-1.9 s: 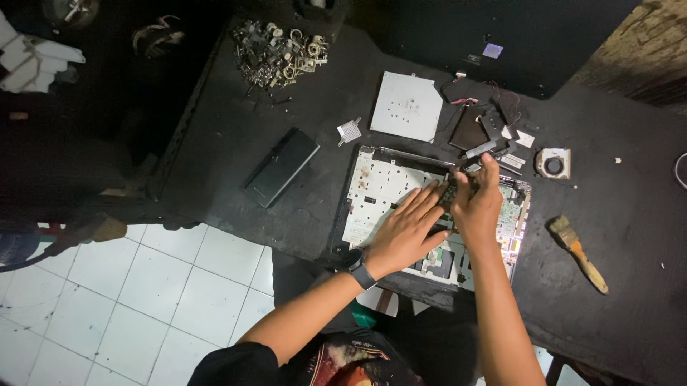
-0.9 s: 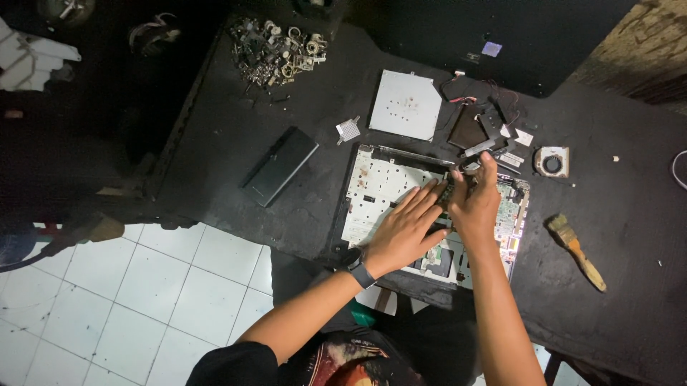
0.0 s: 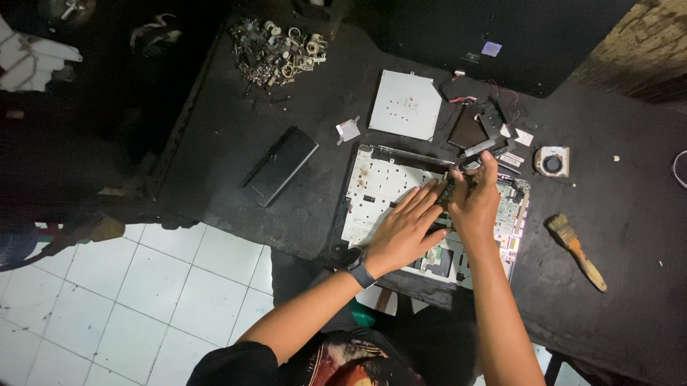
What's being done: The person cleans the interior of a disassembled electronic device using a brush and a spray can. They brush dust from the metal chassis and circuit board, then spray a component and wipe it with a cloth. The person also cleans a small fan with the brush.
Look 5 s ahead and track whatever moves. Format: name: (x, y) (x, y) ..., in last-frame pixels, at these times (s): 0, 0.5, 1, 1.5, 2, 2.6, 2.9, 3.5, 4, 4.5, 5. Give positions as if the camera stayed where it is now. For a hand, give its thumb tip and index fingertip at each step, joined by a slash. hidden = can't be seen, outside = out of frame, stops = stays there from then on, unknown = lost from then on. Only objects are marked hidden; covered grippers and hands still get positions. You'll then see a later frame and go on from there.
black and white screwdriver: (471, 167) (472, 166) (471, 167) (472, 167) (508, 132) (416, 75) (414, 78) (499, 135) (558, 280) (551, 283) (550, 287)
left hand: (453, 231)/(444, 209) (454, 230)/(444, 210) (453, 231)/(442, 213) (452, 230)/(442, 211) (451, 229)/(450, 202) (447, 231)/(442, 207) (448, 232)/(437, 213) (451, 226)/(451, 207) (482, 270)/(481, 246) (479, 269)/(481, 262) (467, 266)/(470, 263)
right hand: (460, 175)/(486, 154) (460, 176)/(487, 154) (458, 176)/(484, 154) (459, 173)/(487, 153) (483, 138)/(554, 119) (399, 87)/(439, 51) (397, 90)/(435, 54) (461, 141)/(547, 120) (510, 267)/(603, 277) (517, 279)/(597, 286) (510, 277)/(606, 292)

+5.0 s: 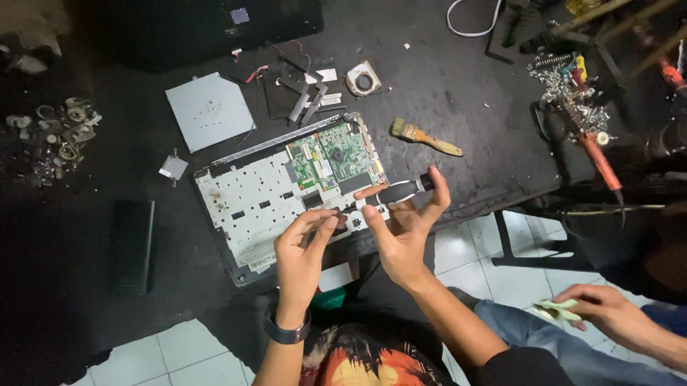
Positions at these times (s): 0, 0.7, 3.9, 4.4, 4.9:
black and white screwdriver: (393, 193) (342, 232) (346, 230) (350, 232) (344, 231)
left hand: (333, 220)/(337, 214) (299, 215)/(308, 214) (313, 196)/(323, 197) (316, 196)/(325, 198) (308, 197)/(318, 199)
right hand: (366, 206)/(427, 169) (346, 244)/(372, 229) unknown

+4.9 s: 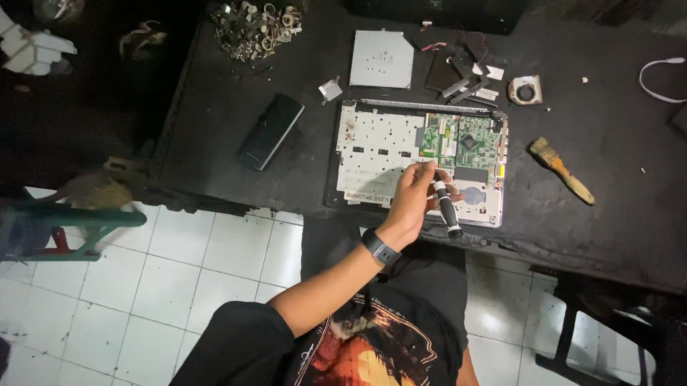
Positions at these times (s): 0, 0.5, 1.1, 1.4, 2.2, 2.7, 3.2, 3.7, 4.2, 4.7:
black and white screwdriver: (445, 207) (438, 205) (470, 195) (504, 188) (539, 258) (542, 231) (562, 191) (602, 130) (551, 110) (542, 100)
left hand: (432, 160)/(437, 168) (422, 164)/(430, 169) (433, 163)/(437, 164) (423, 151)/(427, 154) (443, 171)/(446, 167) (450, 173)/(454, 169) (473, 177)/(478, 170) (496, 178)/(499, 136) (498, 185)/(497, 149) (499, 185)/(492, 158)

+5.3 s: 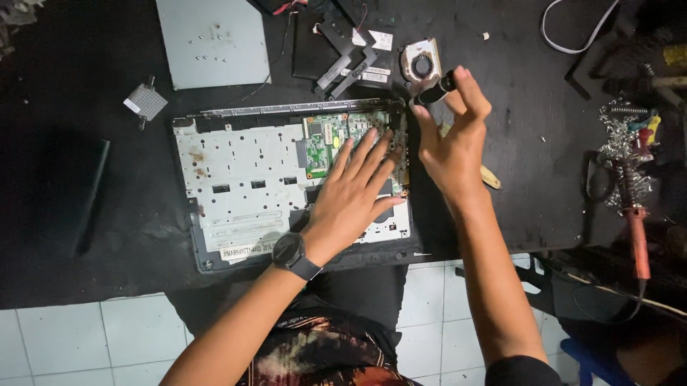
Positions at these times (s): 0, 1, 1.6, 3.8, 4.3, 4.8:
black and white screwdriver: (433, 92) (436, 98) (432, 96) (296, 317) (309, 259) (322, 134)
left hand: (405, 201)/(394, 159) (405, 200)/(393, 158) (406, 199)/(394, 155) (292, 328)/(304, 288) (299, 301)/(302, 267) (251, 271)/(256, 226)

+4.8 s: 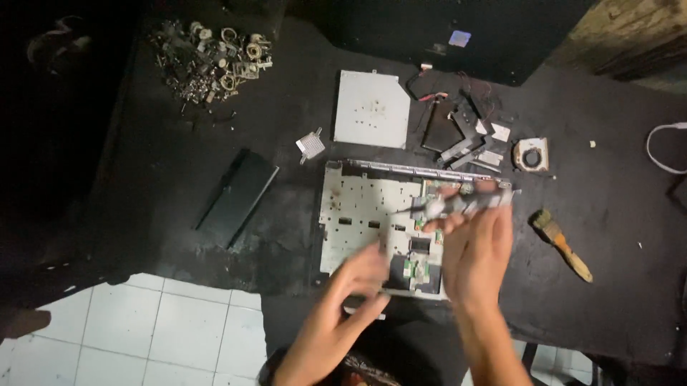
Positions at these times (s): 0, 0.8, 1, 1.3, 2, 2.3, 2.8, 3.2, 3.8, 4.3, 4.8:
black and white screwdriver: (459, 204) (395, 99) (393, 97) (384, 95) (404, 94) (391, 96) (463, 148) outside outside outside (571, 350)
left hand: (379, 299)/(379, 263) (300, 318)/(269, 305) (301, 319)/(270, 307) (302, 315)/(272, 302) (300, 313)/(273, 297) (301, 314)/(271, 300) (308, 346)/(306, 325) outside outside outside (461, 325)/(468, 287)
right hand: (480, 203)/(466, 189) (382, 108)/(422, 79) (380, 107)/(419, 77) (374, 105)/(410, 76) (389, 102)/(439, 71) (376, 105)/(418, 75) (439, 159)/(497, 131) outside outside outside (520, 330)/(638, 372)

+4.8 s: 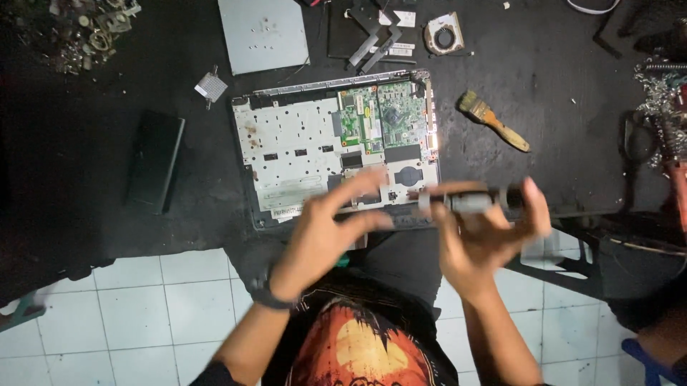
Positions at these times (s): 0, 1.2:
black and white screwdriver: (469, 199) (380, 148)
left hand: (379, 211)/(378, 174) (361, 154)/(366, 142)
right hand: (433, 200)/(515, 194) (374, 159)/(387, 133)

